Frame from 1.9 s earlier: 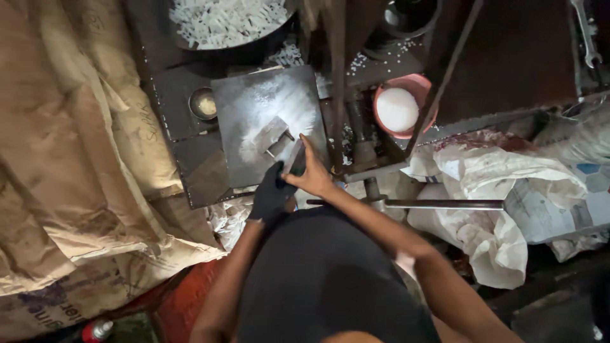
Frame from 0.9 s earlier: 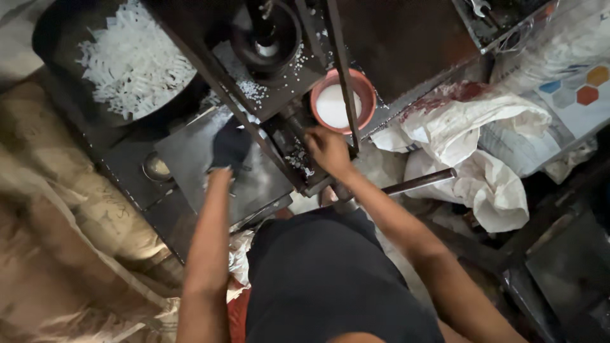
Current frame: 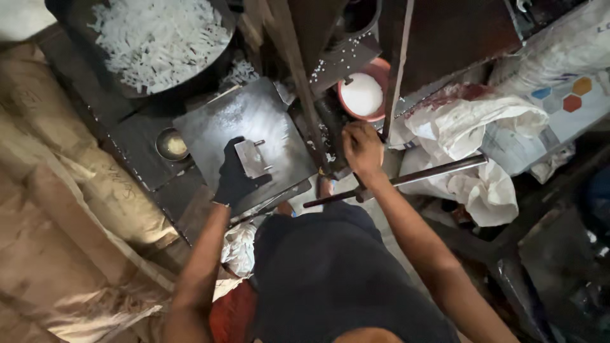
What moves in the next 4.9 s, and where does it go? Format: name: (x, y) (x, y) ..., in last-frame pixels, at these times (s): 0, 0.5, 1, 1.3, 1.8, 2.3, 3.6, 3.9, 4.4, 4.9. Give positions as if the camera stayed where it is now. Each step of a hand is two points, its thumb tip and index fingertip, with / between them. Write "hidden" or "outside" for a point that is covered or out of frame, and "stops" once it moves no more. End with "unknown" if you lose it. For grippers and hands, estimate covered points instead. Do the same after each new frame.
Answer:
steel mold block with guide pins: (251, 158) (265, 172) (278, 161) (278, 155) (272, 148) (274, 155) (248, 165) (246, 162) stops
small white molded plastic piece: hidden hidden hidden hidden hidden hidden (257, 169) (258, 170) (273, 174) hidden
left hand: (269, 178)/(240, 140) (259, 157)/(265, 139) (288, 176)/(269, 142) (287, 167)/(269, 135) (284, 169)/(264, 128) (279, 169)/(271, 134) (234, 149)/(227, 146) (232, 148)/(224, 145) (230, 151)/(224, 150) (258, 189)/(217, 173)
right hand: (346, 136)/(347, 131) (339, 138)/(341, 134) (338, 138)/(339, 134) (336, 139)/(337, 135) (335, 137)/(336, 132) (335, 137)/(337, 134) (262, 170)/(261, 175) (267, 172)/(265, 176) (284, 176)/(281, 179) (222, 119)/(204, 102)

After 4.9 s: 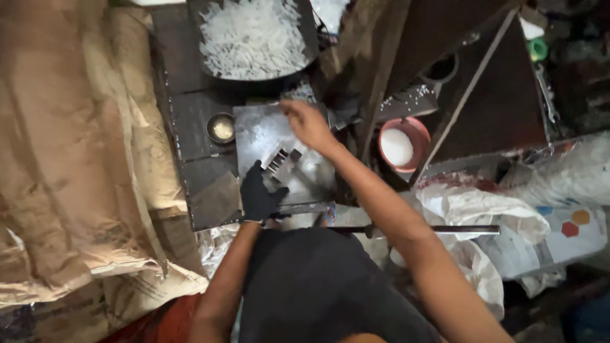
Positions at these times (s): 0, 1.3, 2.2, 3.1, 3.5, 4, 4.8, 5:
steel mold block with guide pins: (280, 165) (272, 166) (276, 160) (330, 115) (335, 114) hidden hidden hidden
flat steel mold plate: hidden hidden (292, 168) (335, 120) hidden hidden hidden hidden
left hand: (286, 191)/(258, 162) (332, 132)/(326, 128) (273, 170)/(263, 158) (333, 132)/(319, 107) (334, 127)/(324, 113) (343, 121)/(342, 111) (316, 209)/(321, 202) (315, 240)/(318, 232)
right hand: (289, 118)/(282, 98) (382, 169)/(384, 167) (286, 171)/(298, 155) (377, 168)/(380, 165) (376, 169)/(378, 165) (378, 167)/(380, 163) (397, 216)/(391, 212) (461, 217)/(435, 216)

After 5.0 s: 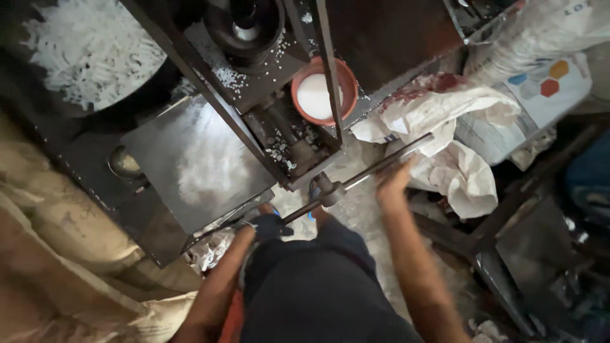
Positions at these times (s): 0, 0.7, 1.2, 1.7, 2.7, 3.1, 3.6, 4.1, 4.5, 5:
long steel vise handle: (349, 183) (351, 183) (336, 200) stops
left hand: (282, 227)/(285, 217) (287, 217)/(288, 206) (279, 141)/(285, 142) (278, 146)/(285, 147) (277, 147)/(284, 152) (279, 150)/(286, 151) (280, 151)/(288, 154) (276, 151)/(284, 153) (275, 146)/(282, 149) (281, 169)/(266, 164)
right hand: (418, 152)/(392, 160) (430, 117)/(409, 124) (570, 23)/(581, 12) outside outside outside outside outside outside outside

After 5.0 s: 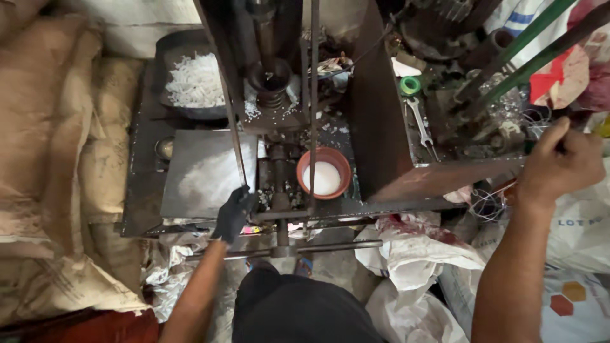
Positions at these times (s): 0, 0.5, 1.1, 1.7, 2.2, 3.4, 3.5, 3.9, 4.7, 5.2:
steel mold block with guide pins: (261, 148) (261, 148) (261, 148) (261, 148) hidden (239, 149) (223, 158) (204, 167) stops
flat steel mold plate: hidden hidden hidden hidden hidden hidden hidden (202, 177) (215, 180) hidden
long steel vise handle: (283, 251) (294, 245) (302, 258) (268, 242) (304, 245) stops
left hand: (253, 198)/(247, 193) (227, 253)/(219, 249) (232, 262)/(226, 260) (209, 204)/(212, 202) (189, 195)/(165, 184) (238, 158)/(228, 141) (224, 167)/(212, 149) (179, 195)/(179, 191) (222, 190)/(219, 178) (262, 151)/(263, 148)
right hand: (562, 132)/(554, 146) (411, 208)/(417, 205) (398, 236)/(385, 240) (177, 252)/(181, 247) (207, 213)/(209, 215) (303, 154)/(303, 149) (296, 162)/(297, 158) (197, 190)/(217, 166) (217, 193)/(225, 182) (277, 177)/(280, 177)

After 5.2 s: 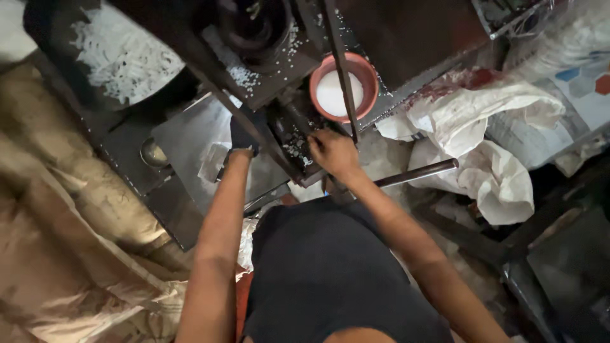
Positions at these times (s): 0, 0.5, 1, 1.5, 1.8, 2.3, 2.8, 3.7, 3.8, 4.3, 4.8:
steel mold block with guide pins: (213, 162) (222, 153) (222, 174) (227, 166) (245, 162) (245, 149) (242, 160) (204, 175) (207, 174) (212, 173) (203, 172)
small white molded plastic piece: hidden hidden hidden hidden hidden hidden hidden (234, 168) (234, 171) (250, 177) hidden
left hand: (261, 108)/(257, 102) (232, 153)/(220, 135) (224, 169)/(220, 156) (247, 191)/(215, 144) (261, 178)/(234, 137) (252, 167)/(235, 134) (256, 175)/(242, 137) (199, 154)/(193, 147) (201, 154)/(195, 148) (200, 156)/(199, 153) (228, 187)/(187, 170)
right hand: (310, 139)/(312, 136) (309, 139)/(313, 132) (308, 144)/(318, 149) (308, 145)/(318, 151) (306, 140)/(317, 146) (309, 137)/(318, 144) (307, 139)/(313, 138) (237, 170)/(238, 173) (240, 171)/(242, 174) (261, 179)/(260, 181) (177, 114)/(165, 97)

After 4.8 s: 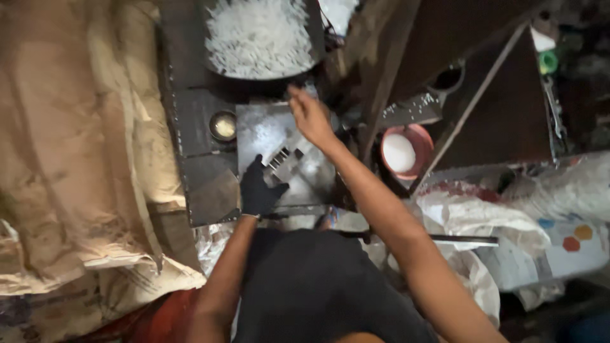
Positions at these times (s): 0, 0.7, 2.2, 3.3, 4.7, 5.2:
steel mold block with guide pins: (282, 163) (291, 161) (281, 158) (333, 113) hidden hidden
flat steel mold plate: hidden hidden (294, 167) (335, 123) hidden hidden
long steel vise handle: (419, 237) (419, 237) (419, 237) (419, 237) (375, 234) (376, 228)
left hand: (286, 186)/(258, 156) (289, 185)/(279, 182) (269, 170)/(263, 158) (331, 130)/(311, 112) (307, 208)/(310, 204) (288, 252)/(289, 249)
right hand: (291, 107)/(288, 90) (307, 182)/(306, 174) (287, 170)/(301, 153) (374, 168)/(377, 172) (375, 215)/(362, 219) (471, 204)/(453, 201)

